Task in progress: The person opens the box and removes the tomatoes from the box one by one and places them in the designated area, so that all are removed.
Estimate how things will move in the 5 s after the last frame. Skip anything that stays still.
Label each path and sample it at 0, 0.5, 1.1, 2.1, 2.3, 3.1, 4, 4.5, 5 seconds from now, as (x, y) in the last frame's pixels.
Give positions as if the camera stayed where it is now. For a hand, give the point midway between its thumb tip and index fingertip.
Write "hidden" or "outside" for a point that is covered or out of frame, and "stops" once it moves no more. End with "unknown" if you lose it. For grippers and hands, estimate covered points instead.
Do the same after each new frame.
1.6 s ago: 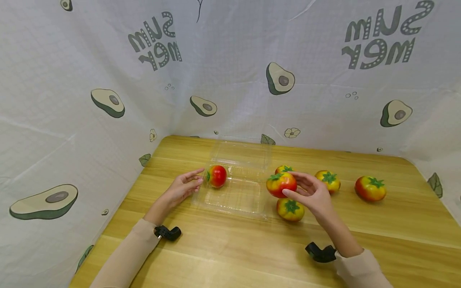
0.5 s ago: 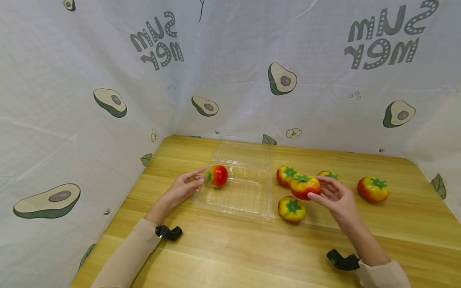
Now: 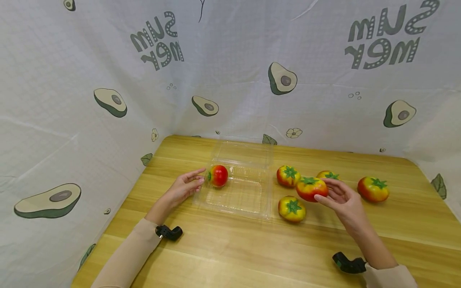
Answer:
red and yellow tomato: (312, 189) (316, 194) (323, 198) (330, 206) (330, 206) (332, 208) stops
right hand: (328, 189) (333, 193) (341, 200) (349, 209) (349, 210) (349, 211) (351, 208) (355, 200) (349, 192)

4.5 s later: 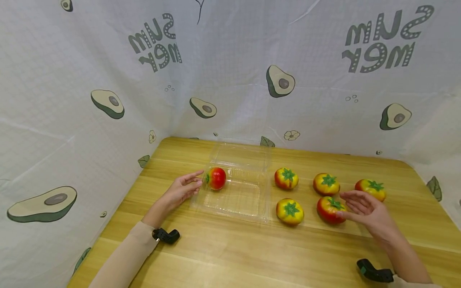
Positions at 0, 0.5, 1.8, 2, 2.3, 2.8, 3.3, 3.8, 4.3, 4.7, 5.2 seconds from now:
right hand: (353, 203) (347, 194) (285, 172) (278, 170) (270, 166) (254, 163) (245, 163) (235, 164) (226, 167) (223, 169) (220, 172)

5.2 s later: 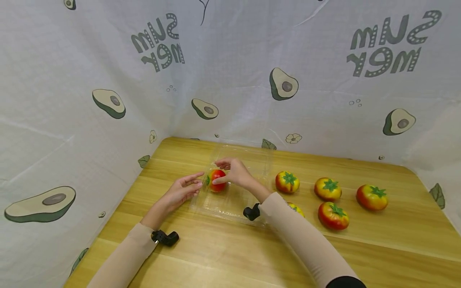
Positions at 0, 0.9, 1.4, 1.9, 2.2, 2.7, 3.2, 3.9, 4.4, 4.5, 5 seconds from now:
red and yellow tomato: (216, 180) (217, 181) (219, 182) (219, 183) (219, 183) (219, 183) (221, 179) (227, 176) (231, 173) (232, 173) (240, 172)
right hand: (221, 174) (223, 178) (224, 179) (225, 182) (225, 183) (225, 183) (227, 178) (235, 174) (241, 171) (242, 171) (251, 170)

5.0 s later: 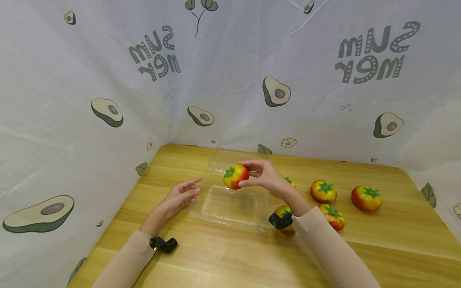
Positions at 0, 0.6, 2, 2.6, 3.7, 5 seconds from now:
red and yellow tomato: (236, 177) (248, 177) (286, 176) (303, 178) (331, 189) (352, 203)
right hand: (246, 175) (260, 175) (300, 175) (319, 178) (350, 189) (372, 204)

